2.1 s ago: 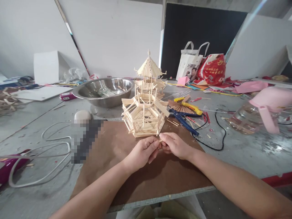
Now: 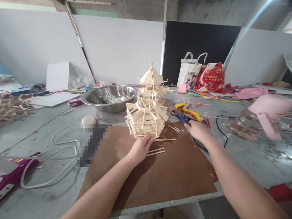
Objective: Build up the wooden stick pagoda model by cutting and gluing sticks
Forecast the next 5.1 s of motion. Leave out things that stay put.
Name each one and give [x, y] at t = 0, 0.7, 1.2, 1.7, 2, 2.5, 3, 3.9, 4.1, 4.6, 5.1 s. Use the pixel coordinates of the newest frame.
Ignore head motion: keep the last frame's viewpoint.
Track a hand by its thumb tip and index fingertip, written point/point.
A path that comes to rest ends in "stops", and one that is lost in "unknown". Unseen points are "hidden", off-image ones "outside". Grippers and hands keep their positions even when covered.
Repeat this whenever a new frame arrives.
blue-handled cutter: [183, 119] [197, 104] [191, 110] [179, 119] [176, 123] [176, 126] [163, 136] [160, 142] stops
short wooden stick: hidden [149, 136] [143, 131] [145, 132] [145, 133] [153, 138] [153, 137] [156, 141] stops
left hand: [154, 139]/[154, 144] [151, 137]/[150, 144] [147, 133]/[149, 129] [150, 135]/[157, 132] [151, 136]/[156, 131] [154, 140]/[156, 141] [149, 141]/[150, 146] [154, 146]/[154, 153] stops
right hand: [185, 124]/[188, 126] [190, 117]/[190, 115] [190, 122]/[187, 125] [179, 130]/[172, 130] [175, 140]/[167, 131] [172, 144]/[165, 133] [167, 144]/[165, 130] [167, 149]/[162, 136] [168, 149]/[163, 136] [167, 149]/[163, 136] [168, 149]/[165, 140]

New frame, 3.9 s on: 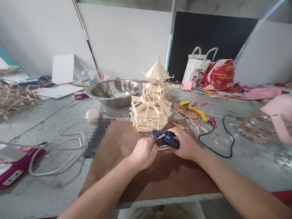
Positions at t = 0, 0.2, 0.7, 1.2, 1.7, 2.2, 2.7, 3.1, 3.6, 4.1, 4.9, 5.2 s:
blue-handled cutter: [166, 138] [166, 138] [166, 138] [165, 139] [165, 139] [174, 126] [186, 116] [186, 122] [189, 124] stops
yellow hot glue gun: [199, 113] [199, 113] [199, 113] [199, 113] [199, 113] [199, 113] [199, 113] [199, 113] [199, 113] [199, 113] [195, 110] [206, 95]
short wooden stick: [160, 137] [160, 136] [160, 136] [160, 136] [159, 135] [157, 136] [139, 128] hidden hidden hidden hidden hidden
left hand: [158, 142]/[158, 149] [158, 142]/[157, 150] [158, 142]/[157, 150] [158, 141]/[157, 150] [158, 140]/[157, 149] [159, 137]/[159, 144] [143, 127]/[147, 129] [130, 117]/[134, 116] [137, 120]/[139, 118] [149, 129]/[151, 125] [163, 145]/[165, 148] [168, 151]/[173, 150]
right hand: [171, 146]/[167, 133] [171, 146]/[167, 132] [171, 146]/[167, 133] [172, 146]/[169, 136] [171, 145]/[171, 139] [176, 132]/[177, 123] [184, 122]/[193, 113] [183, 126]/[190, 118] [175, 130]/[174, 121] [175, 130]/[173, 122] [197, 112]/[199, 114] [206, 99]/[204, 103]

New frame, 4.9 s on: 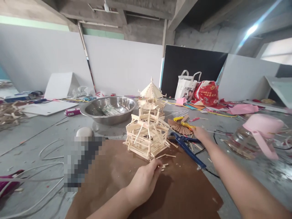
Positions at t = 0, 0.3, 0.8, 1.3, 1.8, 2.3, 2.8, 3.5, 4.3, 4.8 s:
yellow hot glue gun: [189, 127] [197, 113] [189, 112] [182, 122] [181, 122] [180, 122] [182, 122] [184, 122] [188, 123] [188, 123]
short wooden stick: hidden hidden [168, 178] [169, 182] stops
left hand: [159, 168]/[161, 171] [165, 175]/[170, 174] [165, 180]/[162, 184] [166, 182]/[162, 187] [165, 185]/[163, 188] [166, 183]/[163, 187] [167, 185]/[162, 190] [166, 184]/[162, 188] stops
right hand: [192, 129]/[193, 131] [198, 117]/[197, 119] [185, 122]/[183, 122] [182, 127]/[182, 131] [179, 127]/[183, 133] [178, 128]/[183, 133] [179, 128]/[186, 133] [182, 127]/[190, 134] [188, 129]/[197, 135] unknown

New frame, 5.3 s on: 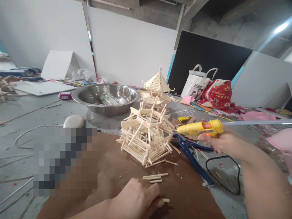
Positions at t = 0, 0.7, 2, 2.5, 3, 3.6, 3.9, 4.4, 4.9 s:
yellow hot glue gun: [201, 128] [195, 128] [203, 127] [206, 140] stops
short wooden stick: [166, 200] [166, 200] [165, 200] [166, 200] [166, 200] [166, 200] [166, 200] [162, 181] [160, 184]
left hand: [162, 201]/[156, 205] [162, 201]/[157, 205] [162, 199]/[157, 204] [162, 200]/[156, 204] [162, 201]/[155, 204] [161, 199]/[155, 204] [161, 201]/[155, 205] [159, 184]/[156, 194] [159, 185]/[158, 195]
right hand: [198, 137]/[205, 144] [191, 136]/[190, 134] [199, 124]/[201, 132] [191, 124]/[190, 125] [178, 132]/[176, 133] [177, 133]/[176, 134] [177, 133]/[175, 134] [169, 169]/[167, 168] [164, 185]/[165, 189]

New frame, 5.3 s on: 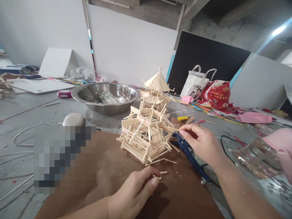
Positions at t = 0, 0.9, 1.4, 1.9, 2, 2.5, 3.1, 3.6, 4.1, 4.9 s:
short wooden stick: [173, 129] [167, 126] stops
left hand: [158, 179]/[160, 181] [161, 185]/[162, 192] [162, 187]/[163, 194] [162, 188]/[162, 195] [161, 188]/[161, 196] [162, 189]/[162, 198] [161, 190]/[161, 199] stops
right hand: [182, 133]/[179, 134] [175, 130]/[171, 130] [175, 130]/[171, 130] [174, 130]/[170, 130] [174, 130]/[170, 130] [174, 130]/[170, 131] [179, 130]/[172, 127] [176, 132]/[170, 129] stops

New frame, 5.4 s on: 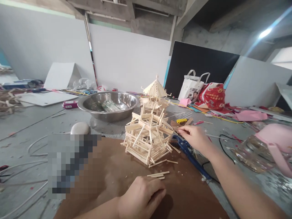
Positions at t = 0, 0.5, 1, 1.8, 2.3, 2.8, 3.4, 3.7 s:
long wooden stick: [158, 163] [158, 163] [158, 163] [166, 165] [177, 130] [172, 127] [181, 148] [176, 161]
left hand: [164, 192]/[163, 200] [161, 187]/[159, 193] [152, 171]/[146, 180] [153, 173]/[147, 179] [156, 178]/[150, 186] [156, 179]/[149, 187] [153, 174]/[151, 177] [152, 172]/[151, 177]
right hand: [180, 130]/[177, 131] [175, 156]/[175, 158] [173, 158]/[168, 156] [180, 168]/[178, 170] [185, 136]/[188, 137] [179, 133]/[183, 134] [191, 153]/[193, 154] [181, 152]/[182, 156]

